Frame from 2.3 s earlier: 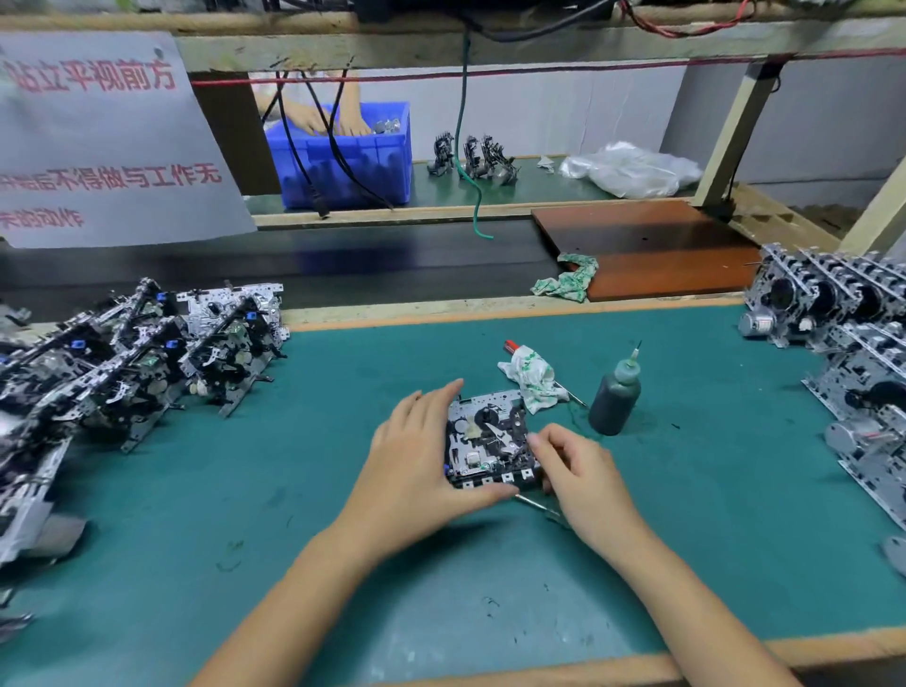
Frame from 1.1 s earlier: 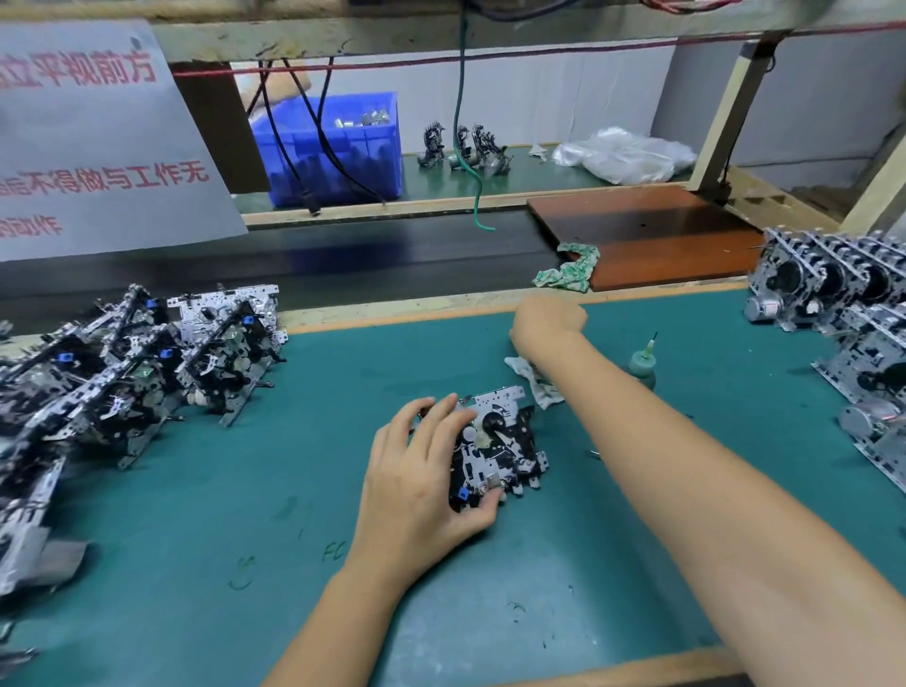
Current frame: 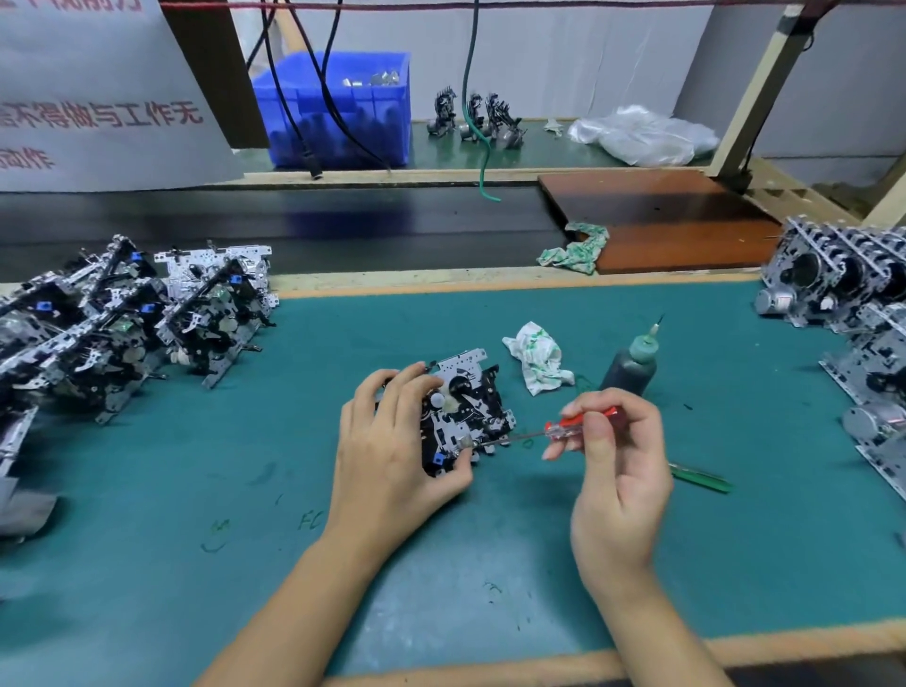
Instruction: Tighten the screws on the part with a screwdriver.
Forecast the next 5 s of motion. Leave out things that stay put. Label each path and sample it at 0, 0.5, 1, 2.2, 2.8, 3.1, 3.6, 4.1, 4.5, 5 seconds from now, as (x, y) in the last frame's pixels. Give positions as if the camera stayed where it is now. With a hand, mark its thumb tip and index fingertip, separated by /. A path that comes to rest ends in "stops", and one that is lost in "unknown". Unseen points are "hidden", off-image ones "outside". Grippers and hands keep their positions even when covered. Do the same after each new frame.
red-handled screwdriver: (552, 431) (551, 435) (552, 462) (549, 463) (537, 449) (537, 453) (527, 460) (547, 440) (515, 449) (507, 440)
left hand: (459, 453)/(433, 388) (463, 450)/(435, 387) (460, 449)/(433, 394) (458, 453)/(431, 406) (460, 449)/(432, 406) (459, 451)/(430, 406) (459, 449)/(429, 405) (458, 450)/(431, 409) stops
right hand: (595, 407)/(584, 399) (594, 415)/(579, 409) (567, 461)/(578, 477) (533, 450)/(578, 441) (534, 412)/(584, 457) (564, 477)/(587, 473) (543, 512)/(571, 477) (523, 432)/(563, 438) (574, 510)/(585, 468) (499, 424)/(566, 460)

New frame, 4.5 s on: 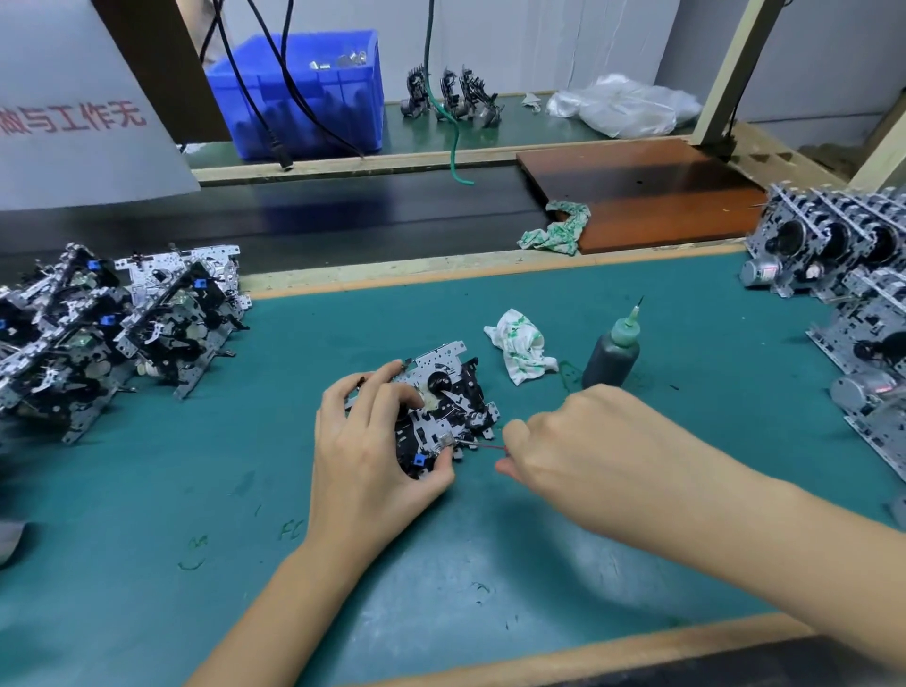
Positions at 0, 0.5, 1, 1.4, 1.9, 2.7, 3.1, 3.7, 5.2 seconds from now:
red-handled screwdriver: (493, 448) (482, 440) (521, 443) (520, 437) (524, 450) (476, 464) (471, 464) (505, 445) (501, 362)
right hand: (559, 503)/(564, 464) (476, 422)/(544, 457) (553, 469)/(582, 463) (531, 456)/(540, 434) (551, 450)/(566, 457) (537, 530)/(524, 496) (465, 426)/(530, 465) (540, 447)/(571, 448) (525, 356)/(515, 332)

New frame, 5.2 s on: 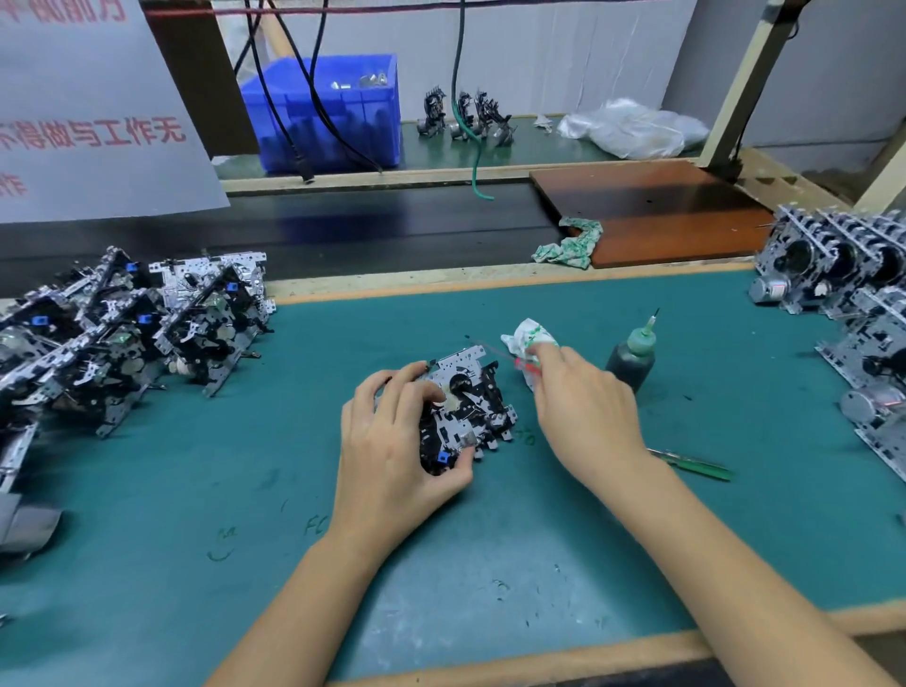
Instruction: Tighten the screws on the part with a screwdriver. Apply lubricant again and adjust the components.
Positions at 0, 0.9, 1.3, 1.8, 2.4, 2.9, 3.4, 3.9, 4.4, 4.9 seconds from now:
black and silver cassette mechanism: (462, 408) (465, 407) (466, 407) (465, 406) (463, 407) (461, 407) (460, 415) (444, 414) (500, 437) (512, 440)
red-handled screwdriver: (525, 365) (522, 402) stops
dark lubricant bottle with green nozzle: (631, 360) (631, 360) (621, 370) (624, 360) (568, 390) (564, 391) (608, 348) (617, 366) stops
left hand: (467, 448)/(438, 405) (465, 435)/(451, 436) (466, 437)/(456, 435) (462, 447)/(454, 435) (461, 446)/(454, 423) (460, 446)/(453, 423) (477, 479)/(444, 374) (452, 468)/(430, 369) (476, 492)/(426, 400) (491, 494)/(425, 492)
right hand: (544, 363)/(534, 341) (624, 354)/(653, 324) (601, 381)/(640, 359) (612, 347)/(610, 343) (545, 371)/(549, 382) (536, 376)/(548, 379) (589, 347)/(622, 344) (580, 362)/(593, 346) (543, 491)/(576, 473) (555, 480)/(581, 463)

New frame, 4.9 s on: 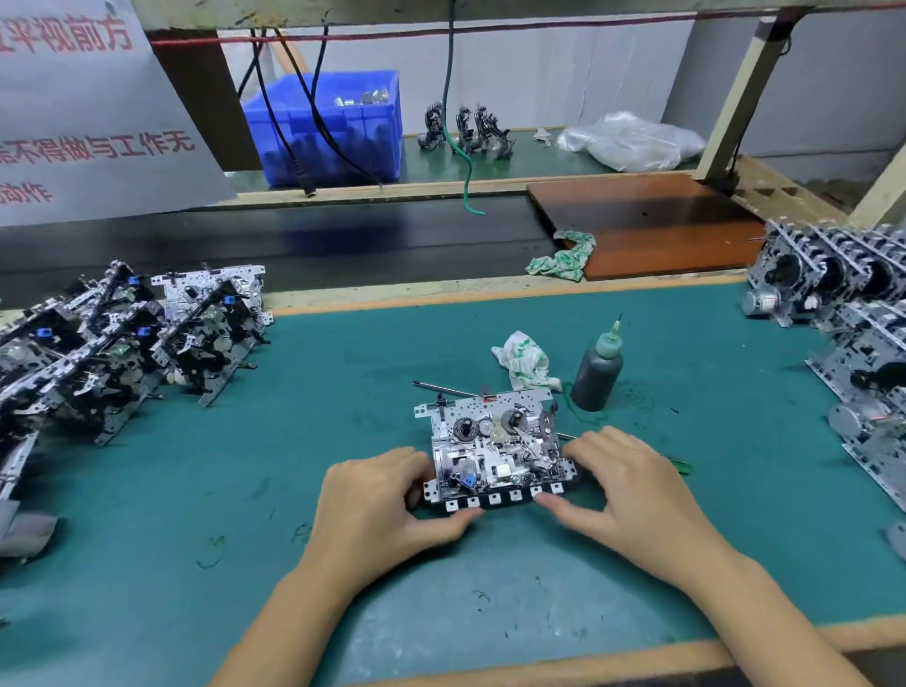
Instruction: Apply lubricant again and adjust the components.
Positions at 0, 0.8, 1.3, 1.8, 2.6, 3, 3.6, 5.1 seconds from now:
black and silver cassette mechanism: (495, 450) (495, 452) (497, 455) (494, 453) (478, 465) (483, 477) (496, 477) (485, 477)
left hand: (472, 504)/(408, 502) (487, 503)/(417, 508) (498, 510)/(421, 503) (495, 512)/(422, 503) (409, 421)/(386, 497) (432, 418)/(409, 428) (504, 443)/(512, 436) (454, 457)/(455, 424)
right hand: (536, 491)/(565, 474) (526, 509)/(580, 493) (520, 500)/(584, 494) (522, 507)/(576, 495) (520, 407)/(559, 488) (528, 457)/(528, 432) (496, 486)/(501, 444) (585, 448)/(571, 434)

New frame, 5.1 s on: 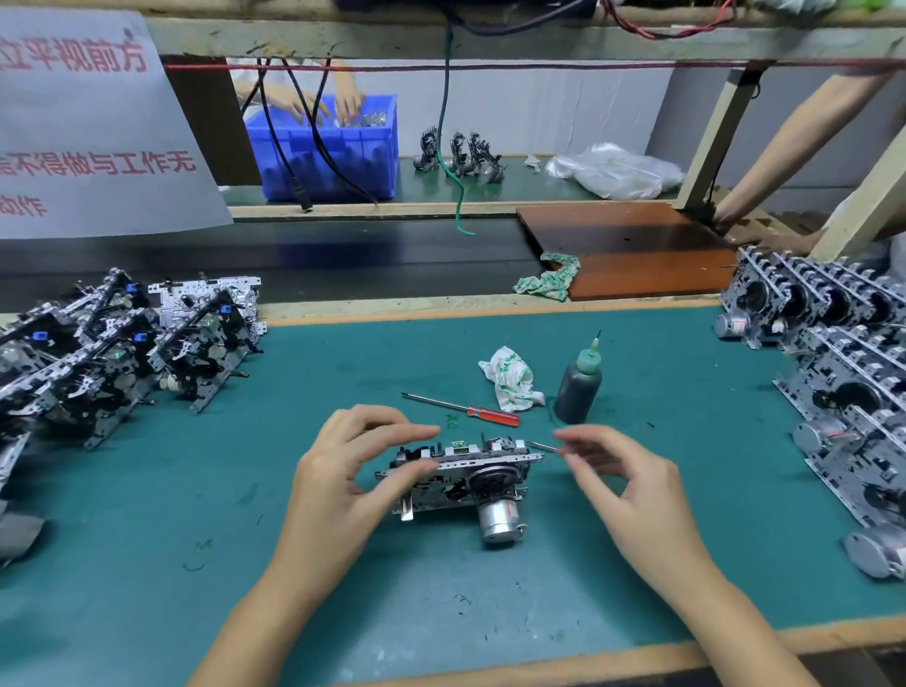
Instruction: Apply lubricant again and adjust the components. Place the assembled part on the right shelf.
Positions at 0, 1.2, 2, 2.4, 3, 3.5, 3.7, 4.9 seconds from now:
black and silver cassette mechanism: (469, 482) (467, 478) (474, 497) (470, 503) (469, 488) (817, 413) (804, 369) hidden
left hand: (440, 462)/(441, 430) (412, 426)/(415, 430) (453, 449)/(467, 439) (454, 458)/(464, 442) (466, 435)/(458, 437) (782, 323)/(789, 316) (796, 290)/(806, 282) (285, 501)/(287, 477)
right hand: (564, 458)/(551, 443) (502, 410)/(503, 427) (550, 536)/(518, 503) (523, 484)/(516, 486) (456, 459)/(502, 464) (781, 350)/(847, 387) (784, 328)/(827, 356) (296, 484)/(299, 453)

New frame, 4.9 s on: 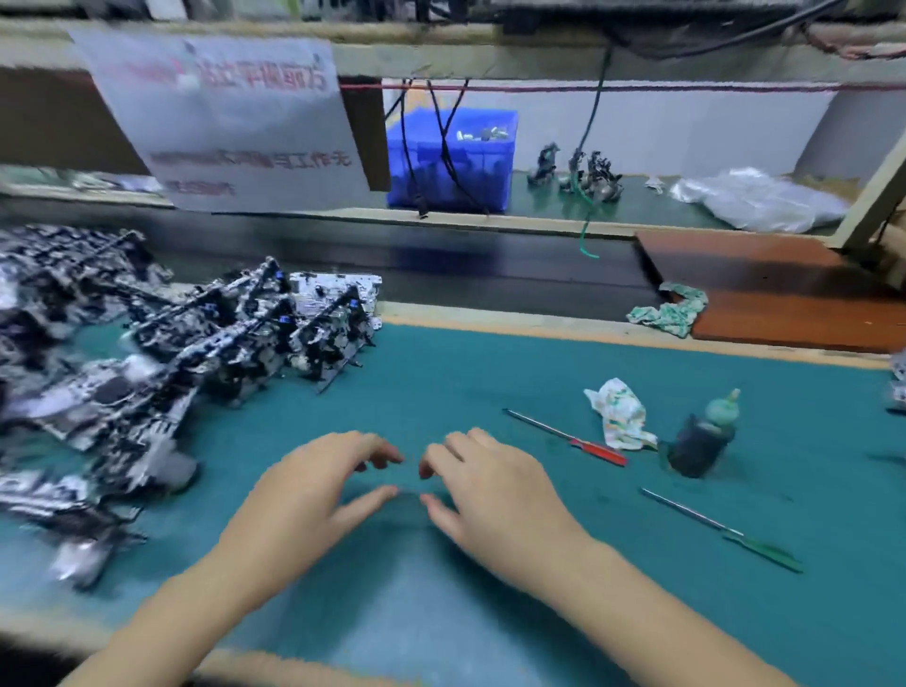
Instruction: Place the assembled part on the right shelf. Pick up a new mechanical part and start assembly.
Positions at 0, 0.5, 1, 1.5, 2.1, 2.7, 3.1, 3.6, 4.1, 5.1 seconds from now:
dark lubricant bottle with green nozzle: (704, 439) (704, 439) (704, 439) (704, 439) (704, 439) (704, 439) (704, 439) (704, 439) (704, 439) (721, 410)
black and silver cassette mechanism: (64, 517) (47, 525) (114, 538) (597, 458) (575, 511) (572, 495) (556, 492) (543, 488) (576, 424) (566, 449)
left hand: (400, 495)/(404, 472) (99, 539)/(92, 476) (177, 531)/(194, 486) (608, 470)/(592, 433) (566, 594)/(552, 426) (560, 556)/(545, 449) (572, 558)/(543, 409) (458, 390)/(512, 439) (552, 364)/(617, 402) (519, 381)/(603, 437)
right hand: (413, 481)/(416, 452) (105, 488)/(107, 462) (191, 487)/(198, 473) (624, 465)/(620, 462) (640, 561)/(654, 562) (654, 538)/(657, 528) (527, 561)/(546, 429) (526, 527)/(521, 427) (645, 448)/(678, 336) (750, 391)/(705, 404)

